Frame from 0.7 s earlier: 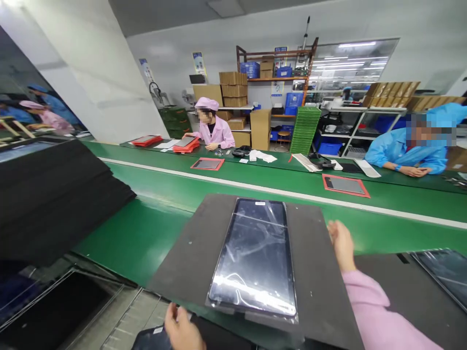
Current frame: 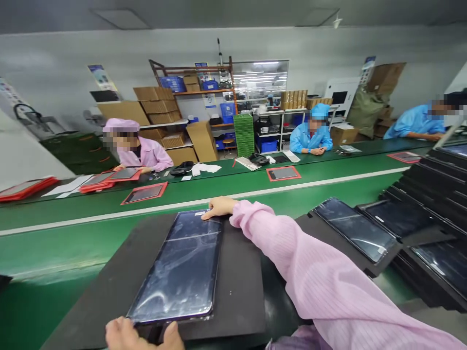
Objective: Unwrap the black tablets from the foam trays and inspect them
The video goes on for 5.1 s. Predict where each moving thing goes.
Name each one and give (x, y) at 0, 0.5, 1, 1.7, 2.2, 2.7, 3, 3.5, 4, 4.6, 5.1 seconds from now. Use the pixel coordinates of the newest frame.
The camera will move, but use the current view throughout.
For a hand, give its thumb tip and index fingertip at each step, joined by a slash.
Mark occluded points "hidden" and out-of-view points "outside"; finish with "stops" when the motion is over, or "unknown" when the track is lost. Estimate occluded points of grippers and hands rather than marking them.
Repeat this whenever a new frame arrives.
black tablet with grey back: (182, 264) (253, 191) (337, 245) (324, 251) (315, 248) stops
stack of black foam trays: (168, 287) (178, 275) stops
clear plastic film with white label: (182, 264) (259, 191) (342, 244) (325, 250) (318, 254) (329, 249) (335, 276) (316, 250) (289, 217) (307, 233) (318, 238)
clear plastic film with white label: (354, 228) (354, 228) (354, 228) (354, 228) (354, 228) (354, 228) (354, 228) (354, 228) (354, 228) (354, 228) (346, 236)
left hand: (176, 320)/(119, 319) (202, 305)/(186, 290) (321, 243)/(310, 241) (339, 295)/(328, 284) (306, 271)/(283, 257) (305, 272)/(284, 264) (311, 278)/(313, 291) (287, 243)/(268, 236) (290, 241)/(288, 244) (289, 247)/(288, 239) (357, 248)/(356, 243)
right hand: (201, 221)/(213, 218) (279, 165)/(283, 171) (381, 297)/(363, 288) (371, 262)/(360, 261) (314, 216)/(308, 216) (337, 248)/(346, 260) (354, 241)/(348, 249) (321, 244)/(324, 248) (296, 217)/(301, 220) (327, 247)/(320, 244) (328, 201)/(324, 200)

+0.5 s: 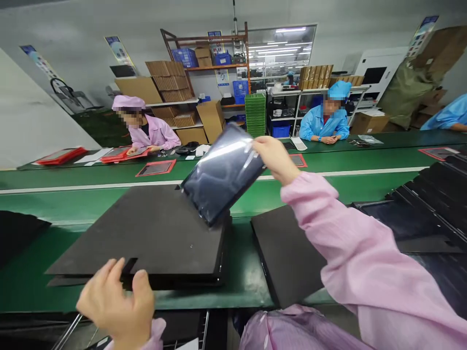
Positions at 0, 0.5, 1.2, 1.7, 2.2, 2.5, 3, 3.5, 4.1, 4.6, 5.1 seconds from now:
black tablet with grey back: (223, 173) (302, 238) (293, 241) (287, 237) stops
clear plastic film with white label: (223, 173) (305, 237) (293, 241) (289, 243) (294, 240) (298, 266) (287, 239) (269, 204) (281, 222) (291, 228) (291, 228)
clear plastic film with white label: (334, 218) (334, 218) (334, 218) (334, 218) (334, 218) (334, 218) (334, 218) (334, 218) (334, 218) (330, 231) (348, 244)
left hand: (146, 269)/(140, 255) (284, 234)/(277, 230) (295, 284)/(288, 271) (272, 256)/(256, 241) (271, 257)/(255, 247) (275, 264)/(275, 275) (262, 228)/(247, 220) (264, 228)/(263, 230) (260, 232)/(261, 225) (330, 244)/(332, 239) (327, 237)/(318, 222)
right hand: (250, 147)/(252, 155) (329, 293)/(318, 281) (335, 259)/(328, 257) (296, 207)/(290, 205) (304, 241)/(310, 253) (325, 237)/(316, 243) (293, 235)/(296, 239) (278, 205)/(282, 209) (300, 238)/(295, 234) (318, 193)/(313, 192) (375, 222)/(379, 231)

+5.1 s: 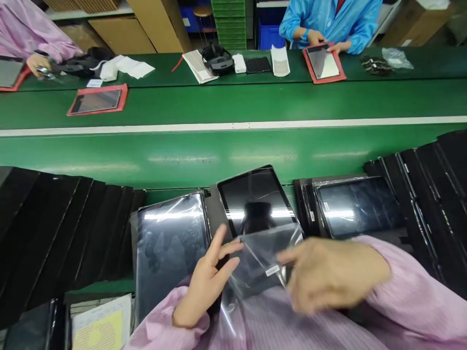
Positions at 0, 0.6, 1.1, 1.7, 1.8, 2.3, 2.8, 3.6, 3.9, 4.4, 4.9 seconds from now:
black tablet with grey back: (259, 214) (259, 214) (259, 214) (279, 234) (286, 254) (184, 276) (152, 315) outside outside (163, 280) (160, 331)
black tablet with grey back: (172, 258) (172, 258) (172, 258) (180, 264) (183, 263) (151, 283) (151, 306) outside outside outside (170, 311)
clear plastic film with white label: (172, 258) (172, 258) (172, 258) (172, 273) (175, 272) hidden hidden hidden hidden hidden hidden
clear plastic film with white label: (263, 267) (247, 225) (244, 177) (285, 214) (293, 224) (200, 256) (175, 285) (200, 294) (184, 306) (182, 258) hidden
left hand: (236, 257)/(231, 231) (226, 230)/(215, 196) (222, 232)/(239, 210) (155, 266)/(161, 256) (143, 267)/(144, 258) (137, 278)/(132, 254) (110, 286)/(111, 258) outside outside (104, 259)/(133, 250) (151, 219)/(155, 193)
right hand: (293, 290)/(298, 296) (295, 242)/(277, 249) (281, 159)/(278, 172) (291, 206)/(296, 204) (295, 215)/(300, 207) (194, 246)/(208, 236) (147, 288)/(172, 261) outside outside/(200, 338) (196, 309)/(194, 265) (141, 261)/(161, 242)

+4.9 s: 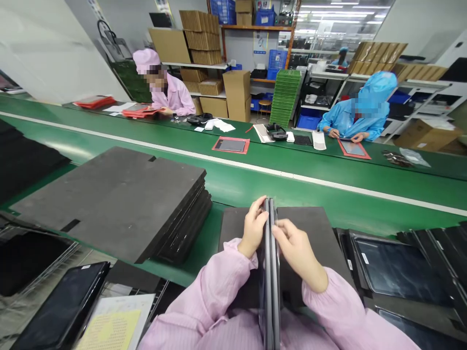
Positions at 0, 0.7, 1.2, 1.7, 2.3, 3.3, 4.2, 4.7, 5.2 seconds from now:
black tablet with grey back: (274, 272) (270, 267) (271, 267) (273, 269) (282, 275) (272, 214) hidden hidden hidden
black tablet with grey back: (267, 272) (263, 265) (264, 264) (265, 268) (276, 277) (267, 215) hidden hidden (258, 265)
left hand: (266, 212)/(266, 199) (265, 209)/(264, 201) (269, 215)/(266, 200) (269, 220)/(265, 197) (265, 244)/(269, 214) (261, 216)/(256, 192) unknown
right hand: (272, 228)/(269, 226) (267, 210)/(266, 203) (268, 217)/(267, 201) (268, 222)/(268, 197) (285, 236)/(288, 213) (277, 220)/(281, 201) unknown

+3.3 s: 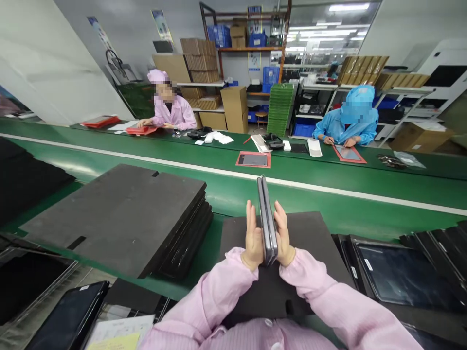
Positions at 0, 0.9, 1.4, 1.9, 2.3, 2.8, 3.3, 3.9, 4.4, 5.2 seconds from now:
black tablet with grey back: (269, 220) hidden hidden hidden hidden (228, 266) (241, 261) (270, 256) (278, 246) (294, 245)
black tablet with grey back: (263, 222) hidden hidden (254, 277) (257, 279) (276, 296) (321, 252) (329, 264) (329, 264) (316, 259)
clear plastic film with white label: hidden hidden hidden hidden hidden hidden (321, 252) (329, 264) (329, 264) (316, 259)
clear plastic film: hidden hidden hidden (260, 248) (196, 329) (274, 284) hidden hidden hidden hidden
clear plastic film: hidden hidden hidden hidden hidden hidden (241, 258) (270, 254) (195, 295) hidden

